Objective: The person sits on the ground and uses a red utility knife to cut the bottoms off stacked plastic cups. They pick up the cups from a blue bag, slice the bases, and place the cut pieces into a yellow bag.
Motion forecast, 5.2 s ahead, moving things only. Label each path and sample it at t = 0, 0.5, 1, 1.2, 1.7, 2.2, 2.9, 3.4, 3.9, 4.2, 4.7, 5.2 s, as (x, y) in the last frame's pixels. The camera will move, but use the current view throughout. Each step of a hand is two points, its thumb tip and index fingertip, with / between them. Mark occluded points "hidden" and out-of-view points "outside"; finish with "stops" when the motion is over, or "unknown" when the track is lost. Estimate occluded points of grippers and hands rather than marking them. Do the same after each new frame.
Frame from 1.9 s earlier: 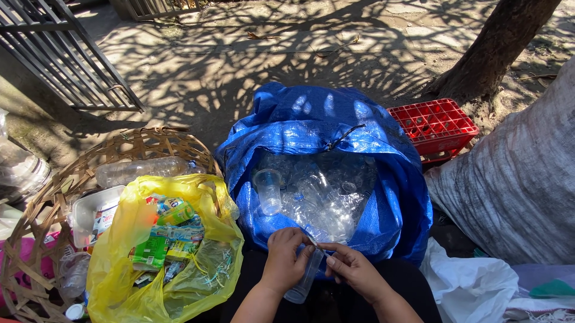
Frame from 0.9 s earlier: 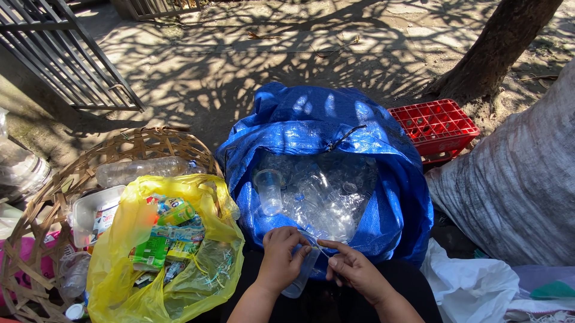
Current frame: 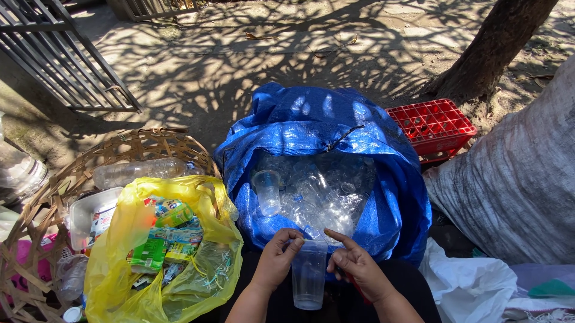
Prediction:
red utility knife: (351, 279) (331, 256) (356, 271) (351, 279) (329, 263) (324, 251) (330, 260) (329, 254) (327, 266) (327, 270) (324, 259) (356, 271)
clear plastic cup: (308, 275) (299, 277) (305, 268) (304, 272) (293, 272) (298, 271) (301, 264) (306, 250) (296, 274) (295, 278) (294, 276) (304, 270)
left hand: (301, 242)/(302, 242) (310, 249)/(307, 242) (301, 241)/(300, 241) (303, 245)/(301, 245) (304, 252)/(302, 252) (311, 251)/(309, 251) (309, 253)/(308, 251) (311, 253)/(310, 252) (308, 257)/(305, 257) (307, 260)/(304, 262) (307, 254)/(304, 255) (298, 241)/(298, 243)
right hand: (332, 252)/(326, 231) (328, 259)/(320, 248) (346, 243)/(338, 231) (332, 251)/(326, 232) (328, 265)/(317, 254) (328, 255)/(319, 247) (329, 259)/(319, 245) (331, 253)/(322, 243) (333, 266)/(317, 256) (331, 271)/(317, 265) (327, 262)/(318, 254) (346, 242)/(336, 230)

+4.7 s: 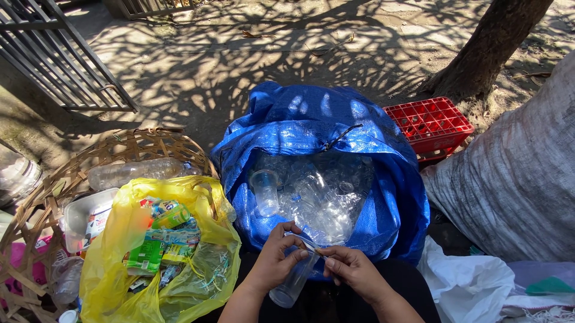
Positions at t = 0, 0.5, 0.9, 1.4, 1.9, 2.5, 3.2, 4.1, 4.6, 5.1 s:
red utility knife: (323, 257) (356, 269) (335, 257) (334, 252) (327, 258) (324, 253) (355, 271) (335, 257) (321, 256) (343, 252)
clear plastic cup: (295, 275) (304, 270) (308, 276) (308, 279) (300, 286) (301, 280) (304, 277) (302, 281) (299, 281) (303, 273)
left hand: (306, 254)/(304, 255) (298, 241)/(298, 243) (291, 241)/(301, 238) (293, 242)/(302, 246) (309, 250)/(306, 245) (307, 246)/(305, 248) (300, 242)/(300, 246) (295, 242)/(297, 247) (307, 252)/(304, 253) (308, 253)/(308, 255)
right hand: (327, 260)/(317, 253) (346, 241)/(336, 229) (331, 256)/(323, 238) (330, 258)/(322, 239) (327, 263)/(317, 249) (324, 257)/(314, 243) (344, 242)/(336, 227) (330, 256)/(319, 244) (324, 260)/(314, 249) (340, 245)/(333, 235)

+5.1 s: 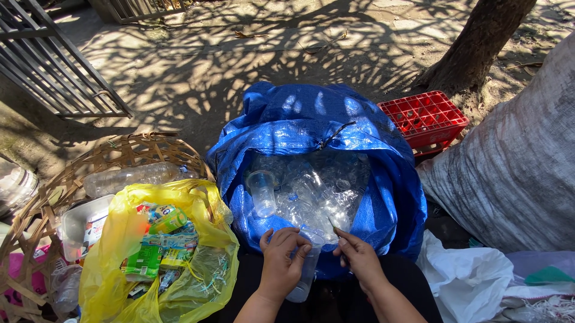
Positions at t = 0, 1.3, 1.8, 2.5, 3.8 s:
red utility knife: (344, 248) (352, 268) (349, 269) (350, 270) (323, 256)
clear plastic cup: (304, 268) (300, 257) (304, 263) (303, 274) (258, 276)
left hand: (309, 249)/(309, 250) (299, 243)/(298, 243) (288, 249)/(293, 249) (287, 240)/(294, 234) (254, 295)/(236, 265)
right hand: (340, 241)/(334, 231) (341, 241)/(328, 239) (336, 245)/(330, 220) (338, 242)/(324, 233) (312, 251)/(303, 242)

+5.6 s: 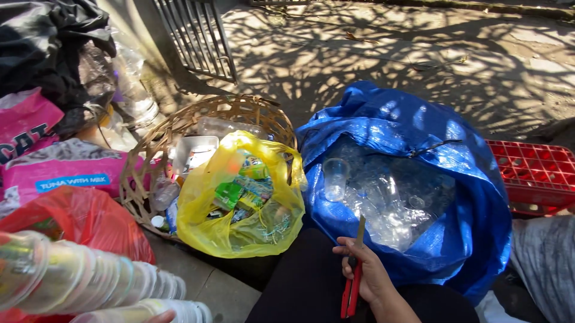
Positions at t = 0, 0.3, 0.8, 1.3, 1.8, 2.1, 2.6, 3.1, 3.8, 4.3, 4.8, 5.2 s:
red utility knife: (355, 274) (390, 274) (396, 265) (379, 272) (384, 278) (397, 276) (381, 296) (378, 292) (354, 267) (355, 267) (356, 265) (361, 270)
clear plastic cup with seal remnant: (335, 179) (335, 179) (334, 178) (346, 178) (345, 222) (359, 239) (359, 251) (342, 234) stops
left hand: (197, 316)/(192, 302) (309, 246)/(303, 227) (341, 197)/(317, 189) (342, 200)/(326, 195) (330, 241)/(334, 234) (341, 265)/(339, 236) (359, 274)/(348, 232) (348, 253)/(335, 221) (344, 253)/(331, 219) (345, 249)/(323, 215) (346, 250)/(326, 217) (349, 252)/(327, 217)
right hand: (351, 240)/(341, 239) (396, 240)/(385, 236) (396, 244)/(383, 239) (370, 249)/(362, 256) (395, 239)/(381, 238) (402, 240)/(393, 242) (375, 254)/(373, 253) (370, 256)/(362, 244) (351, 267)/(351, 249) (351, 264)/(354, 242) (352, 264)/(354, 241) (358, 258)/(356, 243)

